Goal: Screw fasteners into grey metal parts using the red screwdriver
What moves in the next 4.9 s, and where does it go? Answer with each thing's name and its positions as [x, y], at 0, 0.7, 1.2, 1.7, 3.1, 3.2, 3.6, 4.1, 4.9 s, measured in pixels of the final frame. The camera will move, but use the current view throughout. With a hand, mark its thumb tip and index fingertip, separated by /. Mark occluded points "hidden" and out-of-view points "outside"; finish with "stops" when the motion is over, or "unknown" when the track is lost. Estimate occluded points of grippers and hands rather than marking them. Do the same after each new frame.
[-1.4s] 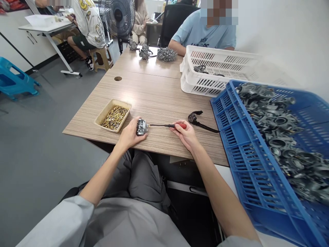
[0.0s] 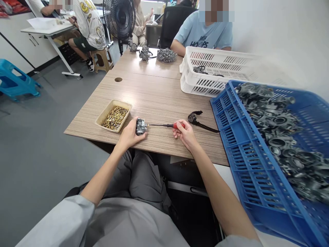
grey metal carburetor body: [141, 126] [140, 126] [140, 126] [140, 126] [146, 133] [147, 133] [146, 134] [145, 131] [144, 130]
red-handled screwdriver: [170, 126] [169, 125] [170, 125] [170, 126] [169, 147] [169, 149] [168, 149] [169, 148] [168, 135]
small brass screw: [148, 125] [148, 124] [148, 124] [148, 124] [153, 132] [154, 132] [154, 134] [155, 132] [161, 129]
left hand: [145, 132]/[141, 117] [144, 132]/[141, 118] [145, 133]/[141, 117] [144, 132]/[141, 118] [147, 138]/[149, 123] [147, 138]/[150, 123] [147, 139]/[151, 124] [146, 137]/[146, 122] [147, 136]/[143, 119]

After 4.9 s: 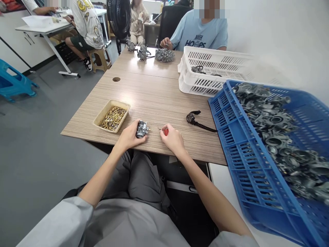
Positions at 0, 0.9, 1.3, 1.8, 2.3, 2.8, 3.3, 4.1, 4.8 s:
red-handled screwdriver: [167, 134] [172, 137] [175, 130] stops
right hand: [161, 131]/[162, 131] [173, 125]/[178, 134] [182, 121]/[180, 129] [180, 119]/[176, 128] [180, 119]/[176, 128] [181, 119]/[178, 129] [181, 120]/[177, 128] [180, 121]/[177, 128] [182, 119]/[179, 127]

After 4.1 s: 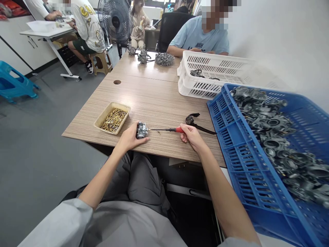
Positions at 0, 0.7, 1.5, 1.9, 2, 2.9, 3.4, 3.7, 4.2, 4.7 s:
right hand: [179, 123]/[176, 130] [182, 122]/[179, 129] [181, 122]/[177, 129] [181, 122]/[176, 129] [181, 122]/[176, 129] [176, 129]/[175, 130] [177, 127]/[175, 132] [177, 129]/[175, 130] [178, 128]/[175, 131] [179, 126]/[176, 131]

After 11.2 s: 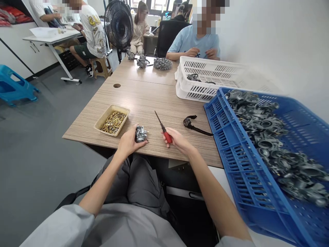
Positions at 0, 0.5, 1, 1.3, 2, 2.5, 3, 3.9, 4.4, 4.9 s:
red-handled screwdriver: [164, 129] [153, 127] [152, 129] [151, 128] [151, 129] [152, 129] [151, 130] [151, 130] stops
right hand: [164, 128]/[163, 134] [149, 128]/[151, 133] [148, 131]/[148, 135] [148, 131]/[147, 135] [148, 132]/[149, 136] [149, 131]/[150, 136] [148, 133]/[150, 137] [148, 133]/[151, 137] stops

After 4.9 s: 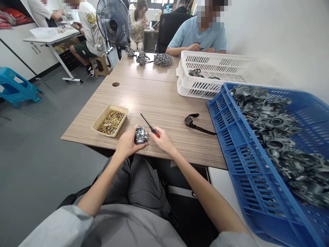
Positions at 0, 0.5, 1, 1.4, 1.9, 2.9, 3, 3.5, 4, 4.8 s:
red-handled screwdriver: [153, 130] [155, 128] [152, 129] [152, 129] [152, 129] [176, 130] [176, 131] [174, 135] stops
right hand: [149, 132]/[151, 135] [150, 129]/[156, 135] [147, 132]/[150, 136] [149, 134]/[149, 135] [148, 133]/[150, 135] [181, 131]/[183, 137] [181, 132]/[182, 137] [181, 135]/[178, 134] [180, 133]/[179, 138] [178, 136]/[180, 136]

